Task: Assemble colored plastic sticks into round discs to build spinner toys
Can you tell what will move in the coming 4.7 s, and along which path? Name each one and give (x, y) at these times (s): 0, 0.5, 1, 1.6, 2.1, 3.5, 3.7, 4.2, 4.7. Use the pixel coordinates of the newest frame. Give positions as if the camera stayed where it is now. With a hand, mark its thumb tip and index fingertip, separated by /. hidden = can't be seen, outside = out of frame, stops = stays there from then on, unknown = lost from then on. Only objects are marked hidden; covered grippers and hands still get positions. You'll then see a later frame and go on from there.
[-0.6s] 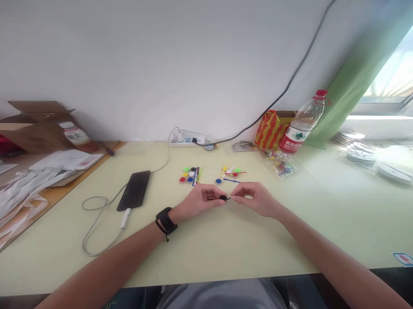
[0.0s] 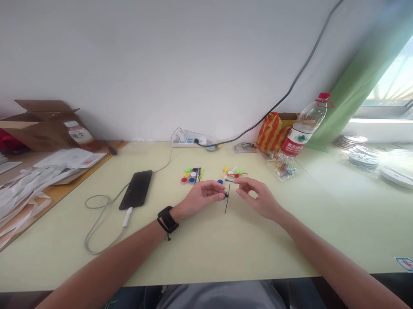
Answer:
black spinner toy: (226, 196) (225, 193) (225, 192) (225, 192) (225, 195) (208, 174) stops
blue plastic arrow stick: (230, 181) (230, 181) (230, 181) (230, 181) (230, 181) (234, 186) (229, 188) (215, 189) (225, 197)
left hand: (225, 197)/(226, 191) (224, 195)/(224, 189) (224, 193)/(224, 189) (223, 192)/(224, 189) (224, 192)/(224, 192) (205, 173)/(207, 173) stops
right hand: (239, 191)/(233, 185) (235, 202)/(249, 218) (236, 199)/(231, 177) (239, 199)/(234, 175) (237, 201)/(230, 190) (240, 190)/(235, 191) (243, 186)/(234, 184) (234, 200)/(224, 191) (240, 196)/(232, 195)

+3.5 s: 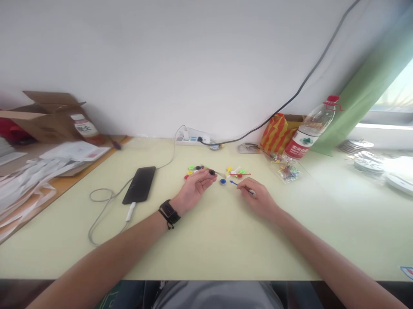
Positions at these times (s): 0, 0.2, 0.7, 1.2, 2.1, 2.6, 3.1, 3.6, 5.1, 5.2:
black spinner toy: (212, 173) (212, 172) (212, 172) (211, 173) (210, 173) (216, 185) stops
blue plastic arrow stick: (239, 185) (234, 187) (220, 188) (229, 196) (236, 183) (236, 184) (242, 192) (233, 195) (233, 187) (234, 189)
blue round disc: (223, 181) (223, 181) (223, 181) (223, 181) (223, 181) (223, 181) (232, 199) (220, 197) hidden hidden
left hand: (208, 172)/(210, 172) (209, 171)/(210, 172) (208, 171)/(210, 171) (208, 171)/(210, 172) (200, 166)/(209, 171) (218, 187)/(217, 183) (218, 188)/(218, 186) (228, 202)/(227, 199) (230, 203)/(212, 211) (229, 200)/(212, 209)
right hand: (243, 190)/(238, 191) (246, 187)/(237, 184) (236, 199)/(226, 190) (242, 196)/(234, 195) (244, 187)/(239, 186) (241, 188)/(233, 186) (251, 192)/(246, 194) (241, 194)/(238, 196) (239, 189)/(237, 189) (240, 187)/(239, 189)

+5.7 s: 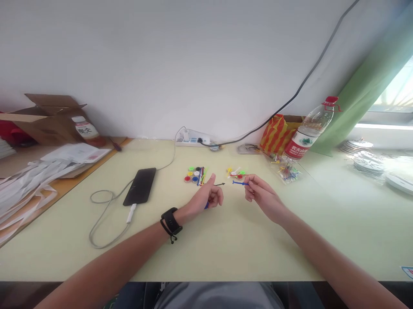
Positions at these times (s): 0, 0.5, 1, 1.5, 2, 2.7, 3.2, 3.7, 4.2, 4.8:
blue plastic arrow stick: (243, 183) (238, 187) (221, 199) (220, 202) (223, 197) (226, 200) (234, 202) (234, 197) stops
blue round disc: (206, 206) (208, 199) (220, 197) (223, 200) (225, 196) (228, 199) (234, 199) (231, 195) (230, 193) (231, 197)
left hand: (215, 176)/(219, 207) (218, 177)/(225, 200) (213, 172)/(232, 186) (215, 178)/(236, 188) (233, 200)/(233, 189) (233, 206)/(232, 198) (234, 204)/(235, 198) (232, 200)/(231, 194) (231, 198)/(230, 193) (230, 198)/(229, 193)
right hand: (249, 182)/(246, 185) (247, 187)/(244, 185) (234, 204)/(235, 202) (232, 204)/(234, 203) (234, 201)/(233, 202) (236, 200)/(239, 199) (241, 192)/(238, 186) (243, 192)/(237, 197) (238, 199)/(231, 181) (240, 203)/(240, 176)

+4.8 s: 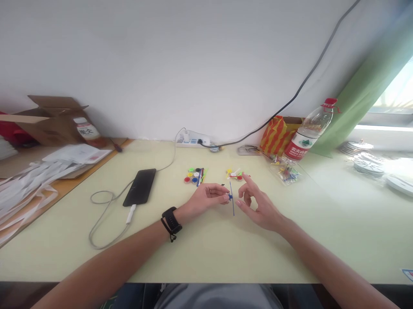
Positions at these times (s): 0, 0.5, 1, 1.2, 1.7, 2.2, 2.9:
black spinner toy: (216, 187) (216, 187) (216, 187) (215, 189) (214, 191) (218, 196) (218, 199)
blue plastic arrow stick: (232, 197) (232, 195) (216, 173) (217, 177) (211, 171) (216, 189) (215, 204)
blue round disc: (230, 197) (230, 195) (214, 174) (215, 177) (210, 171) (214, 190) (212, 203)
left hand: (230, 198)/(229, 194) (229, 198)/(223, 190) (215, 177)/(210, 174) (217, 181)/(212, 177) (208, 170)/(209, 168) (222, 193)/(226, 187) (216, 207)/(235, 192)
right hand: (240, 203)/(239, 176) (239, 198)/(245, 204) (240, 195)/(243, 201) (239, 197)/(242, 202) (237, 199)/(242, 205) (240, 194)/(238, 189) (233, 180)/(229, 170)

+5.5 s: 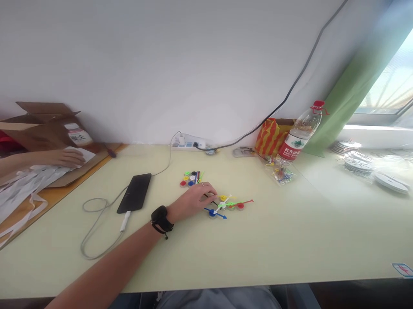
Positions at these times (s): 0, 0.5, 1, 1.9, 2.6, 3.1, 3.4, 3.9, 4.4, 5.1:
clear plastic bag: hidden hidden hidden hidden (223, 170) (221, 172) (219, 156) stops
left hand: (218, 197)/(218, 199) (225, 217)/(230, 197) (221, 183)/(222, 173) (210, 157)/(212, 150) (218, 158)/(214, 162) (216, 158)/(213, 162) (217, 153)/(215, 157) (205, 155)/(207, 152) (206, 154)/(206, 154) (206, 150)/(206, 150)

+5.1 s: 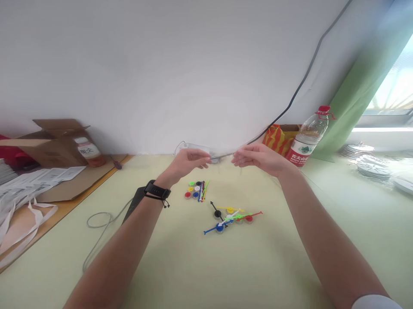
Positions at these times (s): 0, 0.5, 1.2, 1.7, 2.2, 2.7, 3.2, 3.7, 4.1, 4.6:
black spinner toy: (217, 213) (217, 213) (217, 213) (217, 213) (217, 213) (217, 213) (217, 213) (217, 213) (216, 213) (237, 175)
clear plastic bag: (223, 165) (223, 165) (225, 174) (222, 182) (227, 187) (216, 176) (214, 170) (210, 167) stops
left hand: (212, 160)/(212, 159) (210, 154)/(218, 153) (197, 147)/(232, 167) (214, 175)/(235, 183) (222, 202)/(230, 191) (210, 185)/(217, 172) (206, 177)/(213, 164) (203, 174)/(211, 162) (200, 173)/(208, 162) (201, 173)/(210, 166)
right hand: (238, 153)/(235, 158) (243, 151)/(231, 158) (254, 140)/(214, 169) (242, 159)/(213, 194) (229, 183)/(209, 196) (241, 160)/(249, 165) (244, 164)/(239, 163) (221, 188)/(216, 188) (209, 203)/(213, 204) (246, 162)/(247, 163)

